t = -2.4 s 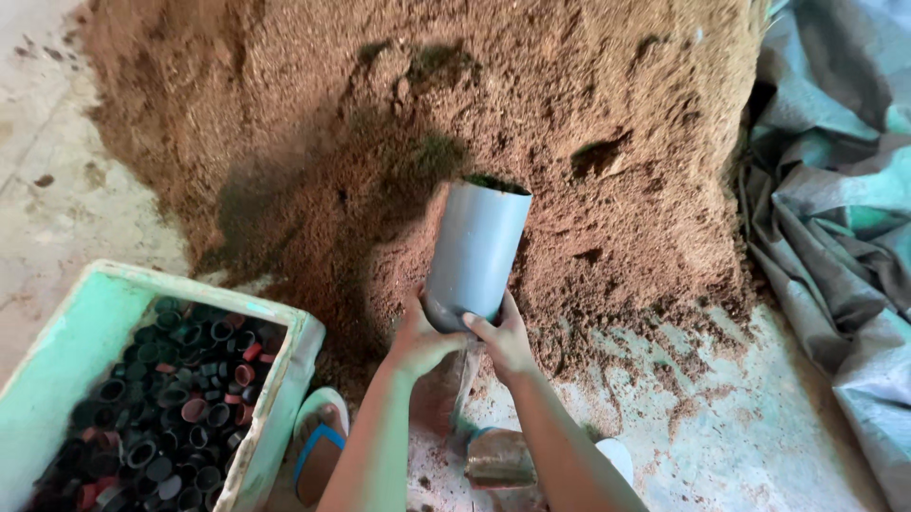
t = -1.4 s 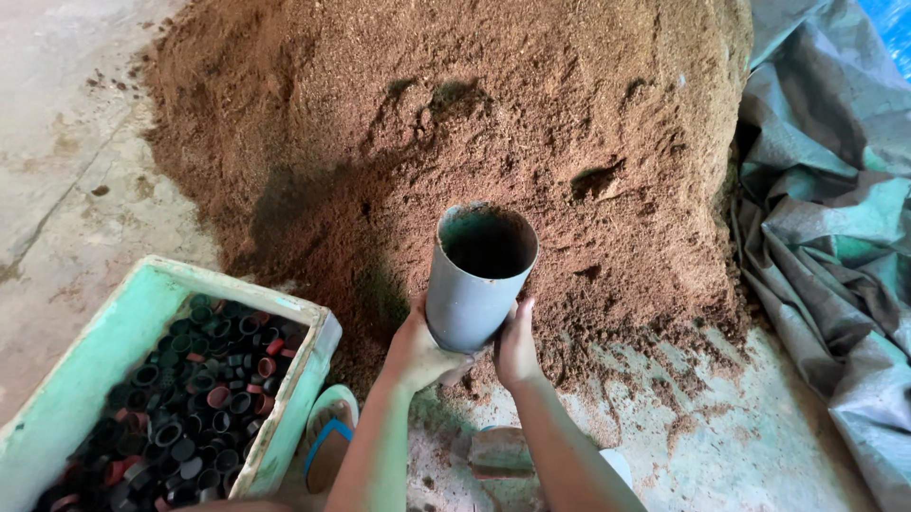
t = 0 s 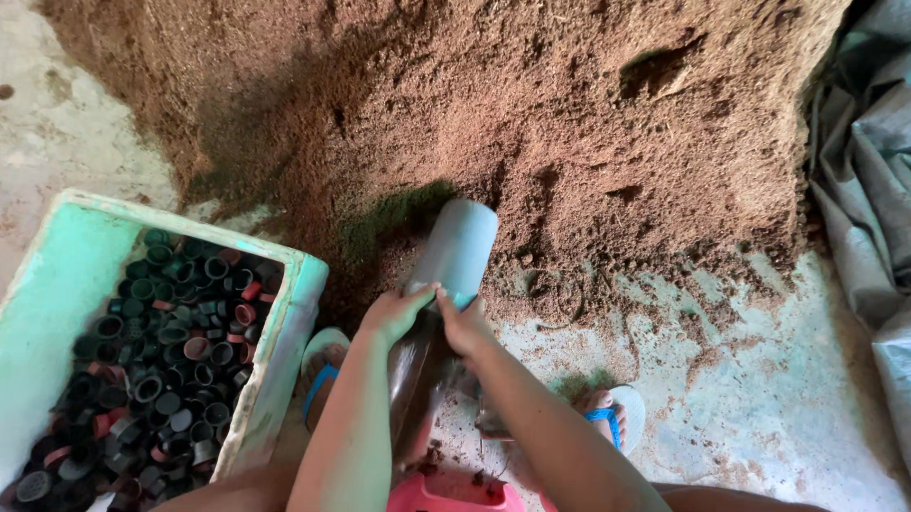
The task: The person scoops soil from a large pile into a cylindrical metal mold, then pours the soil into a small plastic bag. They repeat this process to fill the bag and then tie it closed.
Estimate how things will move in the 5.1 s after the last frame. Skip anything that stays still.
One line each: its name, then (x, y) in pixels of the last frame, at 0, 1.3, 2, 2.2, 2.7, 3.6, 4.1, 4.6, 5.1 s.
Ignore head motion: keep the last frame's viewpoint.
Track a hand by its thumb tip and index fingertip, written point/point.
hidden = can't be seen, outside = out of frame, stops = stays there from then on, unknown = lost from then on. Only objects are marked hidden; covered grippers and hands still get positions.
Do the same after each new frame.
gray cylindrical tube: (453, 256) (481, 190) (493, 236) (497, 245) (462, 224) (441, 236) (455, 225) (488, 186) (481, 211)
small clear plastic bag: (417, 381) (453, 339) (463, 348) (458, 359) (436, 394) (426, 382) (436, 369) (449, 339) (455, 337)
left hand: (443, 281)/(412, 295) (477, 249)/(444, 242) (497, 348)/(440, 252) (500, 366)/(434, 243) (476, 335)/(421, 260) (448, 271)/(411, 281) (455, 261)/(429, 265) (485, 249)/(449, 220) (488, 319)/(425, 235)
right hand: (438, 290)/(467, 301) (473, 248)/(501, 217) (558, 250)/(499, 234) (554, 252)/(506, 235) (443, 353)/(485, 239) (438, 273)/(456, 286) (457, 260)/(467, 263) (480, 242)/(506, 219) (548, 245)/(505, 216)

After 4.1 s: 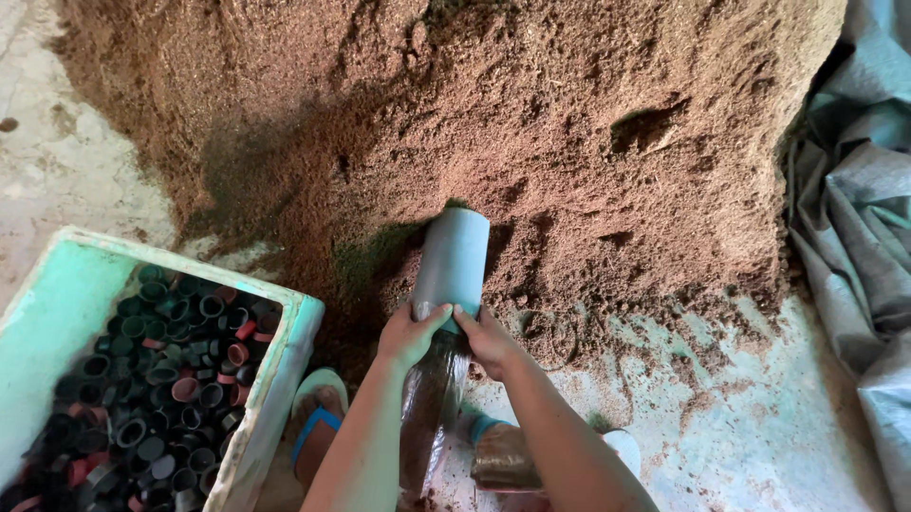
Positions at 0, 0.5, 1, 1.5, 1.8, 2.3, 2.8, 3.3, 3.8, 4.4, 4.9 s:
gray cylindrical tube: (451, 267) (486, 234) (479, 260) (486, 295) (492, 266) (445, 305) (465, 278) (462, 259) (452, 297) (460, 271) (468, 251)
small clear plastic bag: (430, 412) (445, 384) (452, 383) (455, 406) (452, 421) (446, 399) (449, 396) (434, 404) (418, 442) (432, 413) (438, 397)
left hand: (452, 304)/(425, 306) (482, 296)/(447, 264) (486, 367)/(425, 282) (485, 396)/(427, 307) (502, 433)/(426, 294) (467, 387)/(401, 303) (487, 396)/(425, 293) (468, 372)/(432, 301) (457, 352)/(417, 348) (462, 314)/(416, 310) (468, 301)/(421, 289)
right hand: (452, 302)/(462, 303) (477, 287)/(502, 264) (543, 293)/(501, 263) (554, 310)/(499, 281) (590, 306)/(512, 265) (517, 325)/(478, 301) (452, 382)/(476, 299) (445, 353)/(472, 297) (439, 341)/(459, 342) (462, 312)/(469, 319) (473, 299)/(489, 294)

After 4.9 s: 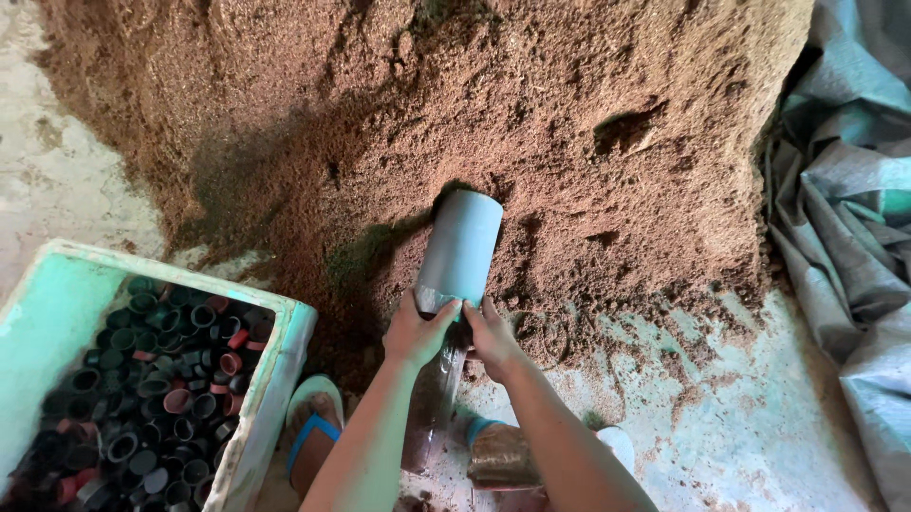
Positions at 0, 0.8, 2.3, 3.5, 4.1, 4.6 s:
gray cylindrical tube: (458, 250) (476, 331) (466, 356) (627, 323) (543, 353) (542, 385)
small clear plastic bag: (433, 395) (440, 387) (436, 399) (449, 340) stops
left hand: (460, 299)/(413, 289) (475, 379)/(405, 296) (459, 390)/(403, 306) (431, 326)/(410, 291) (418, 308)/(405, 292) (407, 308)/(406, 302)
right hand: (464, 297)/(480, 293) (519, 310)/(489, 280) (508, 316)/(484, 296) (583, 280)/(688, 247) (511, 364)/(558, 345) (521, 343)/(543, 338)

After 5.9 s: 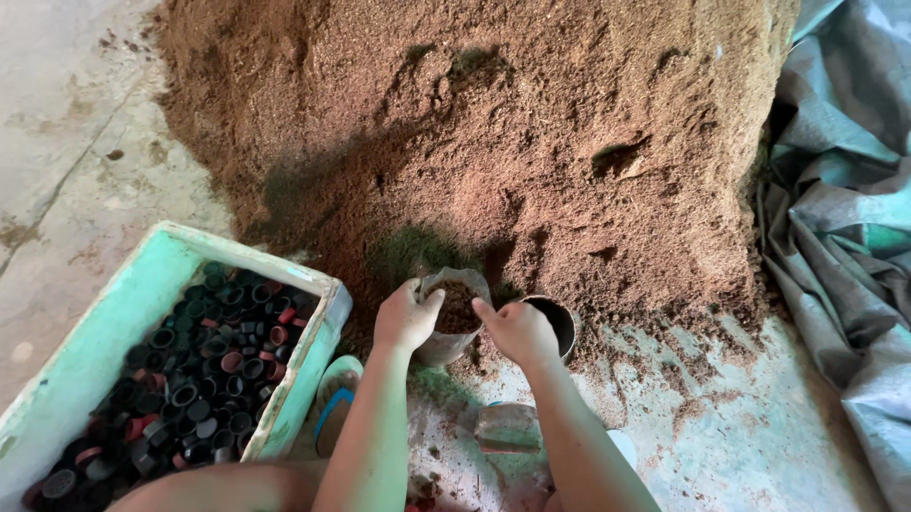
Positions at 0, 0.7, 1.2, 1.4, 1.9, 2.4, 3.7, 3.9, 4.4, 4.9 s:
left hand: (441, 291)/(417, 282) (417, 273)/(413, 278) (437, 288)/(414, 273) (433, 283)/(431, 284) (412, 283)/(410, 287) (421, 291)/(409, 279) (410, 304)/(411, 309) (420, 304)/(414, 294) (410, 274)/(411, 306) (436, 301)/(416, 290)
right hand: (479, 310)/(493, 338) (489, 296)/(490, 316) (447, 329)/(462, 364) (457, 340)/(453, 351) (487, 297)/(491, 318) (456, 333)/(478, 341) (482, 341)/(476, 337) (461, 354)/(464, 345) (488, 315)/(489, 322) (453, 319)/(478, 317)

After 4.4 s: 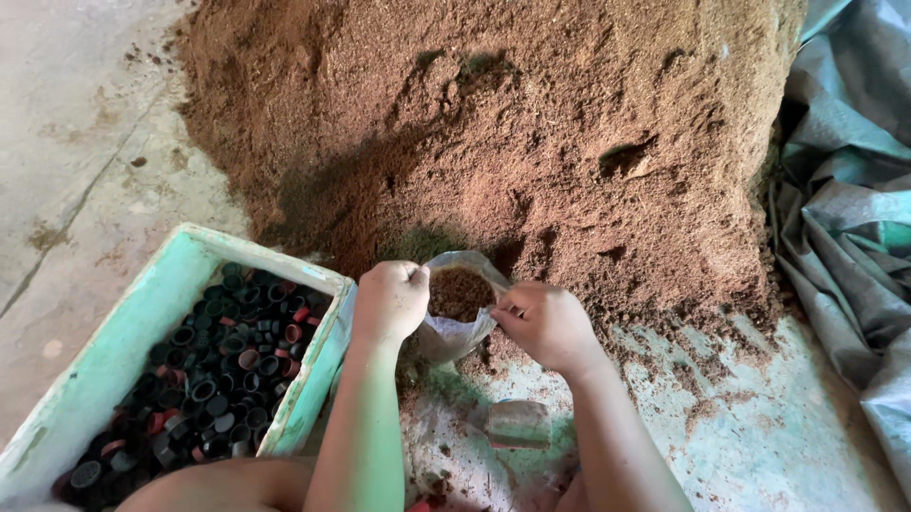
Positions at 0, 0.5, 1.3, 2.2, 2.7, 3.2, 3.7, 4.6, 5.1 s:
gray cylindrical tube: (547, 327) (547, 327) (547, 327) (564, 267) (543, 333) (561, 338) (555, 292) (549, 273) (513, 305)
small clear plastic bag: (458, 303) (458, 311) (452, 316) (453, 317) (457, 315) (451, 321) (448, 329) (459, 318) (454, 315)
left hand: (421, 270)/(422, 302) (446, 298)/(427, 288) (415, 269)/(414, 285) (465, 350)/(426, 306) (474, 343)/(432, 297) (465, 351)/(411, 315) (461, 339)/(420, 310) (412, 303)/(413, 303) (437, 291)/(435, 295)
right hand: (498, 310)/(499, 317) (463, 316)/(488, 314) (612, 287)/(597, 299) (534, 320)/(577, 279) (515, 338)/(548, 315) (533, 353)/(579, 318) (528, 309)/(578, 284) (538, 312)/(579, 242) (531, 341)/(519, 241)

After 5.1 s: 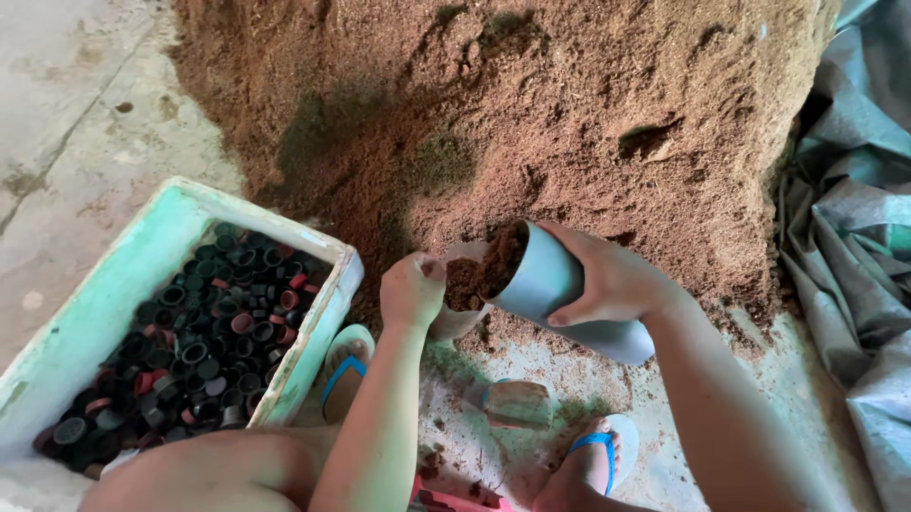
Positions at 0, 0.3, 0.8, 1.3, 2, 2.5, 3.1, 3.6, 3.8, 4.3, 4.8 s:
gray cylindrical tube: (567, 292) (576, 278) (564, 249) (552, 236) (568, 234) (578, 281) (537, 323) (534, 294) (542, 286) (575, 265) (586, 251)
left hand: (443, 266)/(439, 270) (446, 265)/(435, 272) (447, 253)/(438, 252) (450, 252)/(448, 254) (461, 266)/(450, 253) (468, 272)/(448, 253) (443, 253)/(445, 254) (445, 251)/(446, 253) (453, 250)/(441, 252) (450, 272)/(429, 253) (449, 274)/(433, 258)
right hand: (546, 324)/(538, 218) (537, 310)/(510, 215) (530, 306)/(487, 227) (527, 293)/(473, 223) (540, 291)/(487, 221) (555, 290)/(596, 225) (515, 307)/(559, 282) (517, 273)/(561, 258) (524, 273)/(572, 246) (561, 298)/(567, 204) (551, 303)/(507, 228)

